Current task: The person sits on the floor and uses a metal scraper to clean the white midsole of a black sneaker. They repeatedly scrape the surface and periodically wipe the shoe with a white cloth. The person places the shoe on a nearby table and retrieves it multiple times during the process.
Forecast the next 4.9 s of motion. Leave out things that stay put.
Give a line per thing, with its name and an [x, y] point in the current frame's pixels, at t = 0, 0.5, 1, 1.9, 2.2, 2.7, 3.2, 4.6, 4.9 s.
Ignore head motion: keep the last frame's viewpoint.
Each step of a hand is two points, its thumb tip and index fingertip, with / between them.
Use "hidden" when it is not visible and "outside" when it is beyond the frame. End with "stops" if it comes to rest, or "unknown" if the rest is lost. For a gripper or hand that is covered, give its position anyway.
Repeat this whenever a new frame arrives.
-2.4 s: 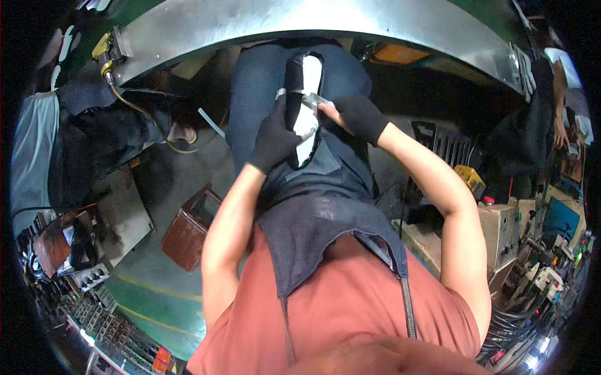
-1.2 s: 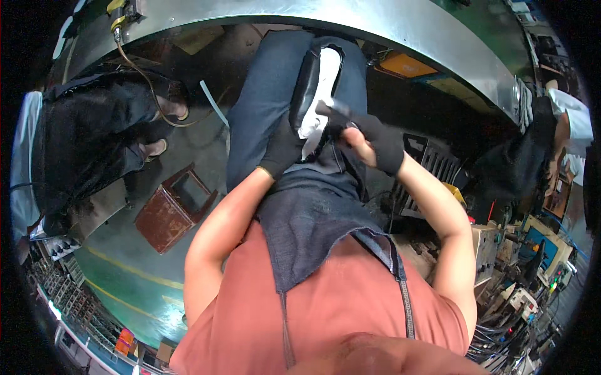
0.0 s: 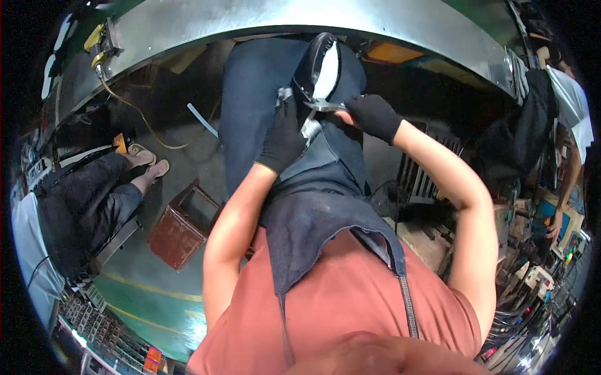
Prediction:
metal lasting pliers: [326, 106] [282, 168] [338, 99] [327, 86] [325, 82] [319, 108] [347, 121] hidden hidden
black shoe with white bottom: [316, 89] [298, 84] [306, 104] [314, 94] [315, 101] [313, 96] [297, 58] hidden hidden
black shoe with white bottom: hidden hidden hidden hidden hidden hidden outside outside [153, 126]
left hand: [313, 120]/[293, 91] [292, 93]/[272, 75] [305, 111]/[295, 85] [320, 100]/[304, 74] [320, 121]/[301, 76] [310, 120]/[281, 77] [310, 63]/[289, 26] outside [171, 94]/[157, 76]
right hand: [339, 118]/[353, 116] [313, 175]/[315, 155] [348, 115]/[357, 123] [341, 98]/[349, 92] [346, 100]/[355, 99] [337, 121]/[346, 122] [352, 128]/[341, 147] [308, 71]/[307, 78] [280, 69]/[276, 73]

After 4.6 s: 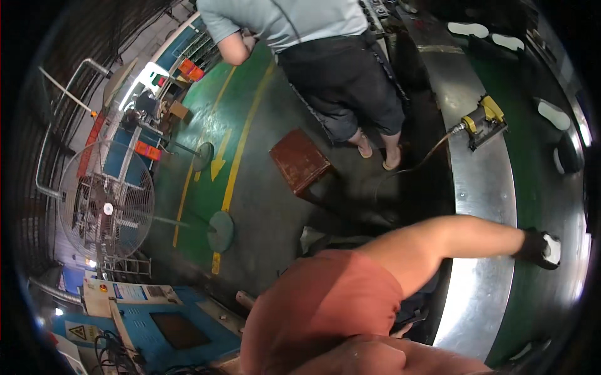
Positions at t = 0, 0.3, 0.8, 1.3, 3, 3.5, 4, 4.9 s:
metal lasting pliers: hidden hidden [398, 342] [377, 339] [406, 330] [408, 313] [413, 324] [371, 327]
black shoe with white bottom: [548, 250] [392, 271] [364, 301] [360, 360] [396, 318] [395, 321] [387, 324] [386, 329]
left hand: [545, 264]/[542, 263] [421, 239]/[439, 224] [423, 298]/[432, 290] [419, 331]/[408, 341] [419, 293]/[428, 291] [399, 304]/[417, 295] [404, 306]/[428, 299] [373, 312]/[387, 301]
right hand: [421, 313]/[417, 309] [423, 301]/[423, 294] [374, 349]/[383, 338] [365, 346]/[369, 329] [423, 329]/[403, 325] [398, 320]/[396, 328] [392, 336]/[392, 336] [356, 337]/[357, 340]

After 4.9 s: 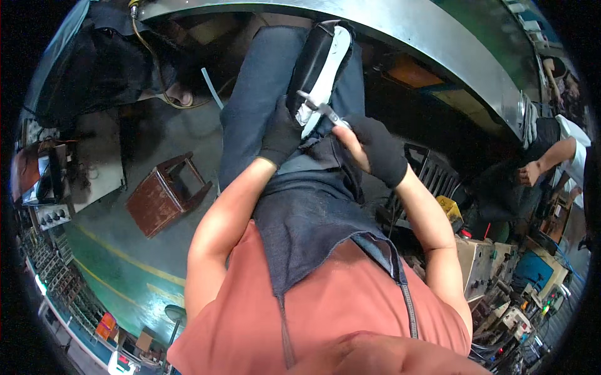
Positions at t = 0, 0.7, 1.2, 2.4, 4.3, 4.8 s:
metal lasting pliers: [325, 111] [375, 119] [331, 104] [352, 100] [348, 84] [346, 78]
black shoe with white bottom: [321, 80] [315, 94] [323, 79] [334, 88] hidden hidden
left hand: [310, 115]/[299, 100] [306, 96]/[299, 81] [314, 114]/[294, 84] [331, 75]/[323, 61] outside outside
right hand: [337, 130]/[346, 134] [380, 131]/[371, 149] [338, 113]/[351, 109] [364, 119]/[375, 118] [350, 86]/[341, 105] [349, 81]/[347, 81]

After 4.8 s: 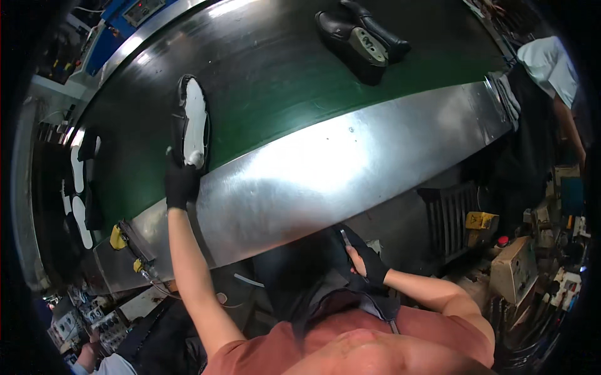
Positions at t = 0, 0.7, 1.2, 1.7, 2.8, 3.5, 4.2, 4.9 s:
metal lasting pliers: [346, 240] [380, 283] [328, 293] hidden hidden [341, 298] [327, 264] [352, 280]
black shoe with white bottom: [193, 124] [307, 323] [320, 294] [328, 326] [352, 316] [322, 280] [327, 282] [329, 268]
left hand: [198, 155]/[178, 147] [293, 315]/[271, 303] [279, 263]/[316, 256] [345, 340]/[312, 319] [359, 349]/[346, 334] [288, 281]/[298, 262] [318, 297]/[319, 277] [321, 301]/[313, 286]
right hand: [349, 247]/[347, 237] [385, 296]/[375, 302] [337, 290]/[328, 300] [347, 342]/[339, 335] [372, 325]/[366, 312] [351, 314]/[350, 308] [335, 272]/[349, 257] [362, 283]/[368, 290]

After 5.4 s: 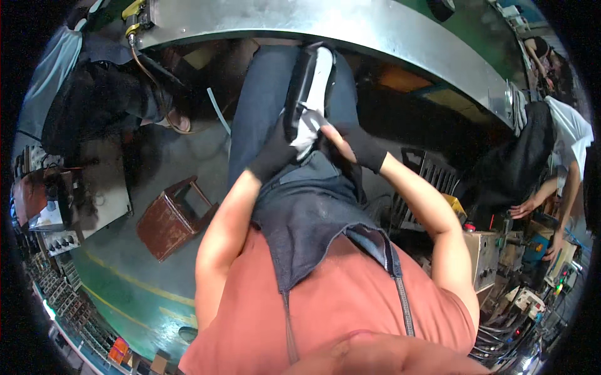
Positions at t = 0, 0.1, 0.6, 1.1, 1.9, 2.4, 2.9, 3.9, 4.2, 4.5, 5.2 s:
metal lasting pliers: [318, 124] [326, 125] [316, 138] [356, 127] [339, 123] [316, 119] [340, 105] [344, 90] [356, 84] [351, 147] [334, 106]
black shoe with white bottom: [311, 100] [305, 104] [307, 100] [304, 103] [326, 98] [315, 96] [326, 103] [319, 108] [319, 104] [326, 74] outside
left hand: [305, 130]/[300, 117] [284, 121]/[296, 118] [310, 143]/[278, 105] [300, 88]/[287, 68] [319, 106]/[296, 83] [293, 82]/[306, 81] [326, 112]/[316, 81] [325, 129]/[315, 78] [328, 123]/[307, 72] [335, 94]/[306, 38] outside
right hand: [327, 130]/[332, 139] [336, 137]/[341, 150] [323, 149]/[333, 150] [361, 145]/[357, 157] [352, 125]/[363, 147] [331, 134]/[339, 131] [348, 117]/[355, 118] [347, 107]/[352, 113] [361, 95]/[355, 117] [351, 154]/[334, 160] [338, 100]/[325, 124]

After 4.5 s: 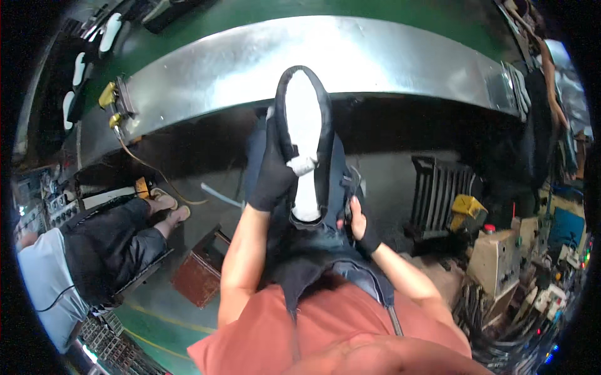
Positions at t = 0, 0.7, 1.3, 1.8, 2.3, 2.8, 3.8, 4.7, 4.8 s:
metal lasting pliers: [353, 189] [328, 150] [325, 142] [323, 144] [335, 162] [297, 156] hidden [308, 148] [305, 150]
black shoe with white bottom: [304, 145] [134, 6] [134, 6] [134, 6] [134, 6] [134, 6] hidden hidden hidden
black shoe with white bottom: [172, 11] [176, 10] [190, 0] [190, 15] [256, 201] [285, 177] [296, 213] [289, 173] [290, 172]
left hand: [319, 162]/[275, 106] [154, 16]/[144, 18] [169, 16]/[173, 18] [172, 32]/[188, 29] [253, 173]/[251, 151] [260, 99]/[296, 114] [296, 245]/[270, 180] [295, 176]/[274, 155] [297, 178]/[276, 156]
right hand: [354, 199]/[339, 204] [331, 145]/[324, 170] [329, 129]/[317, 153] [329, 142]/[318, 159] [344, 176]/[330, 194] [307, 160]/[294, 174] [333, 253]/[329, 235] [317, 154]/[329, 160] [316, 158]/[330, 161]

